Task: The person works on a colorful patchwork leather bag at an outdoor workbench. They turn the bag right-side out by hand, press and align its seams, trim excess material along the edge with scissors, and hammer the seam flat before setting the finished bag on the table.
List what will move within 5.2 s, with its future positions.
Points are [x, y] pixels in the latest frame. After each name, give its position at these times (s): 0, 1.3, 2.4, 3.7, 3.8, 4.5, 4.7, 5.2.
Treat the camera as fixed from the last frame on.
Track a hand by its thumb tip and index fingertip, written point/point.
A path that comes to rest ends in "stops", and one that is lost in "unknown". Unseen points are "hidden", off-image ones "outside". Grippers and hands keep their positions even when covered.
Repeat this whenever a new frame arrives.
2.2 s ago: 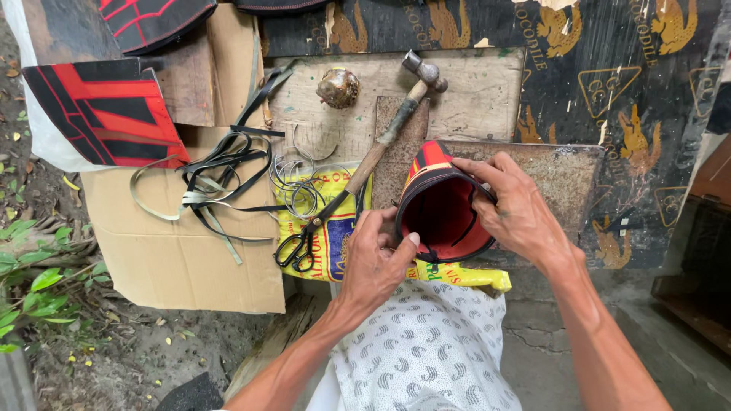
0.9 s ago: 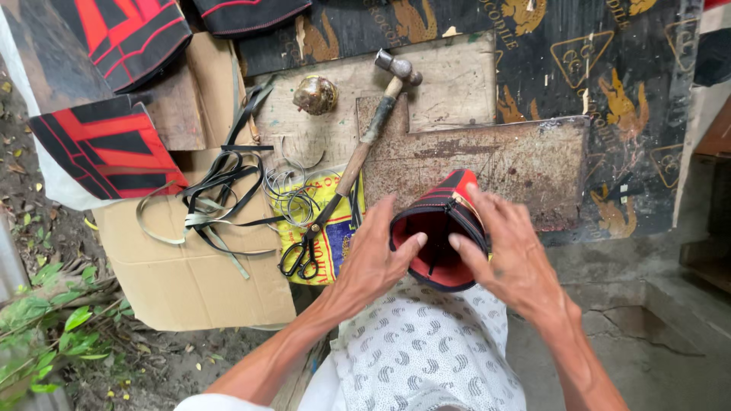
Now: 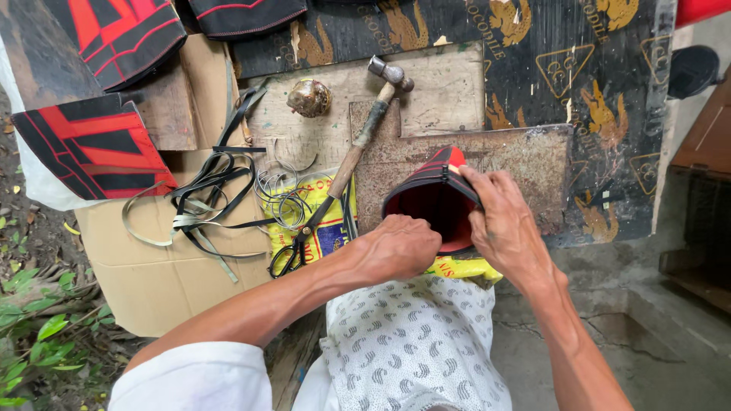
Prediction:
left hand: [417, 253]/[416, 256] [481, 184]/[499, 183] [467, 175]/[484, 167] [458, 175]/[469, 165] stops
right hand: [480, 213]/[465, 167] [486, 203]/[468, 157] [482, 198]/[467, 158] [495, 203]/[473, 162] [495, 203]/[475, 162] [497, 205]/[479, 166] [492, 206]/[479, 164] [484, 203]/[470, 163]

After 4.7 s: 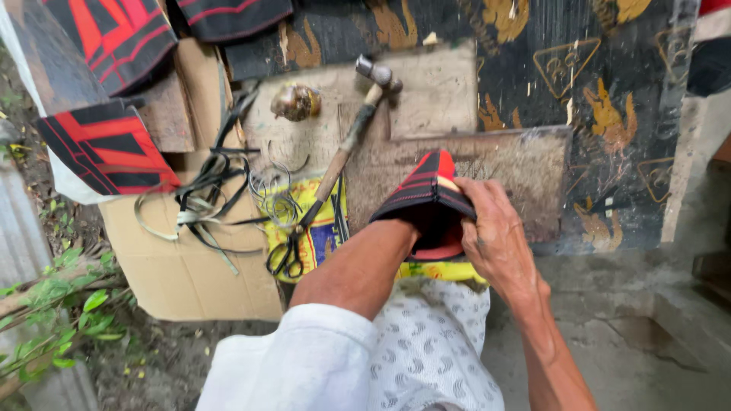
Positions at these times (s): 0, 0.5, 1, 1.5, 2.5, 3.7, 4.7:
colorful patchwork leather bag: [431, 207] [427, 207] [425, 205] [439, 198] [442, 196] [379, 244] [426, 185]
left hand: [457, 184]/[466, 172] [458, 181]/[465, 170] [461, 196]/[466, 187] [472, 219]/[478, 210] [428, 233]/[376, 172] [298, 230]/[322, 167] [393, 167]/[415, 160]
right hand: [471, 223]/[459, 181] [465, 220]/[451, 179] [461, 221]/[447, 179] [476, 212]/[456, 174] [460, 252]/[487, 209] [430, 251]/[409, 205] [434, 196]/[412, 145]

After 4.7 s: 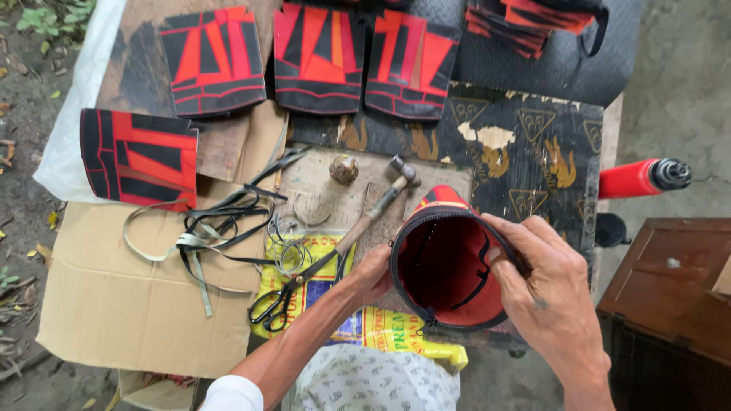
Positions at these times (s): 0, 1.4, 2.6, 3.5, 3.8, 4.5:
colorful patchwork leather bag: [450, 258] [404, 283] [429, 290] [404, 284] [406, 285] [418, 290]
left hand: [402, 245]/[421, 244] [421, 304]/[426, 302] [411, 293]/[415, 279] [423, 293]/[432, 280] [423, 292]/[430, 279] [399, 270]/[406, 248]
right hand: [498, 254]/[487, 216] [440, 291]/[437, 265] [451, 293]/[449, 265] [442, 292]/[439, 264] [445, 292]/[440, 265] [437, 301]/[445, 275]

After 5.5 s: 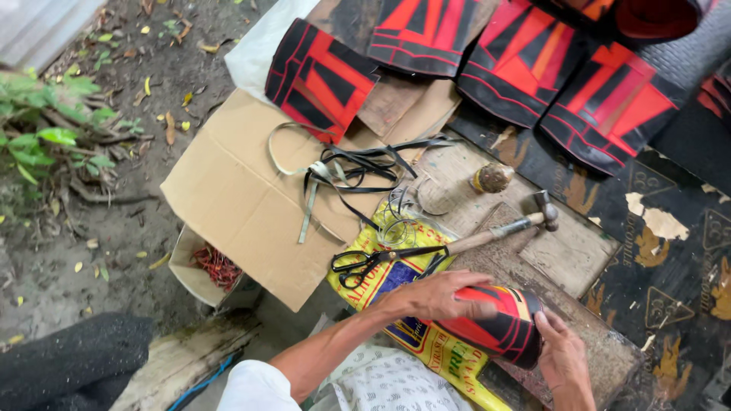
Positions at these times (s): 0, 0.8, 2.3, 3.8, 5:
colorful patchwork leather bag: [491, 323] [490, 293] [474, 283] [474, 283] [479, 266]
single black leather strip with pale backing: hidden hidden [341, 153] [410, 238] [440, 286]
left hand: [482, 320]/[484, 281] [288, 133]/[276, 124] [325, 149]/[326, 148] [419, 257]/[438, 209] [455, 295]/[460, 298]
right hand: [540, 315]/[536, 305] [540, 283]/[530, 260] [356, 160]/[363, 157] [434, 244]/[428, 237] [534, 359]/[571, 336]

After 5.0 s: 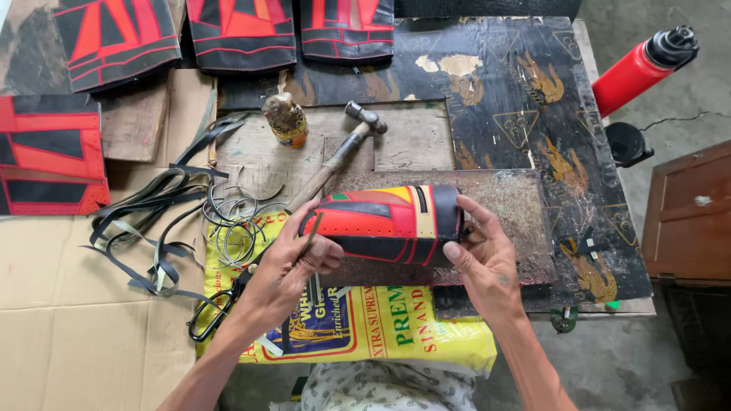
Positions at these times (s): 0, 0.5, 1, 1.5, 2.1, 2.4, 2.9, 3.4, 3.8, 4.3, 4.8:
colorful patchwork leather bag: [383, 226] [377, 234] [381, 230] [380, 222] [399, 220] [393, 220] [390, 238] [395, 223] [408, 208] [389, 200] [394, 215]
single black leather strip with pale backing: [304, 251] [290, 230] [292, 260] [294, 240] [321, 194] [321, 242] [312, 203] [291, 208] [360, 274] [420, 260] [426, 239]
left hand: [322, 246]/[339, 248] [337, 238]/[316, 202] [342, 275]/[323, 222] [300, 254]/[312, 240] [340, 193]/[348, 206] [341, 236]/[353, 234] [324, 199]/[335, 205] [325, 172]/[317, 169] [386, 264]/[387, 308] [467, 248]/[451, 287] [430, 243]/[435, 244]
right hand: [450, 246]/[463, 200] [455, 239]/[463, 202] [453, 201]/[461, 166] [441, 259]/[466, 207] [447, 270]/[483, 204] [454, 265]/[486, 204] [483, 203]/[473, 191] [441, 263]/[469, 218] [485, 214]/[483, 199] [475, 217]/[462, 217] [487, 225]/[480, 209]

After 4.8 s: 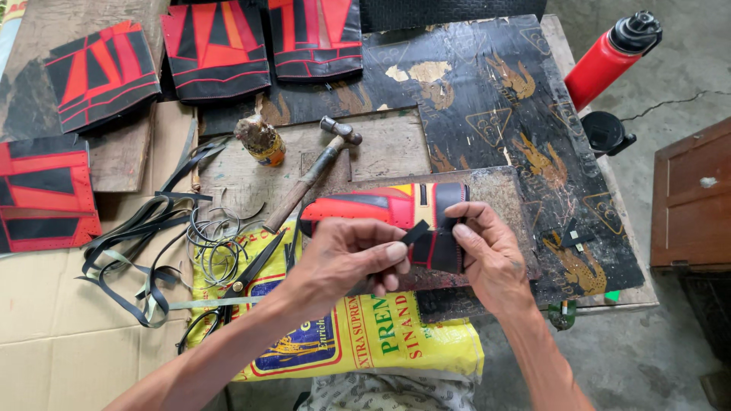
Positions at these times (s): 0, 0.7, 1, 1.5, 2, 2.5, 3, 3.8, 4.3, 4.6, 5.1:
colorful patchwork leather bag: [386, 224] [380, 241] [369, 240] [369, 245] [371, 247] [373, 249] [375, 244] [376, 242] [372, 236] stops
single black leather strip with pale backing: [394, 245] [423, 255] [411, 257] [415, 263] [422, 266] [424, 270] [387, 260] [380, 254] [359, 248] stops
left hand: [397, 249]/[405, 249] [435, 254]/[429, 265] [413, 257]/[408, 266] [418, 265]/[414, 270] [424, 269]/[419, 276] [422, 270]/[422, 270] [367, 264]/[360, 264] [356, 254]/[346, 257] [325, 253]/[314, 242] stops
right hand: [460, 226]/[453, 211] [453, 254]/[451, 241] [446, 255]/[435, 238] [444, 261]/[434, 244] [447, 266]/[439, 246] [436, 270]/[436, 249] [440, 262]/[437, 243] [432, 256]/[437, 242] [429, 250]/[428, 240] [428, 250]/[429, 240] [410, 244]/[425, 227]

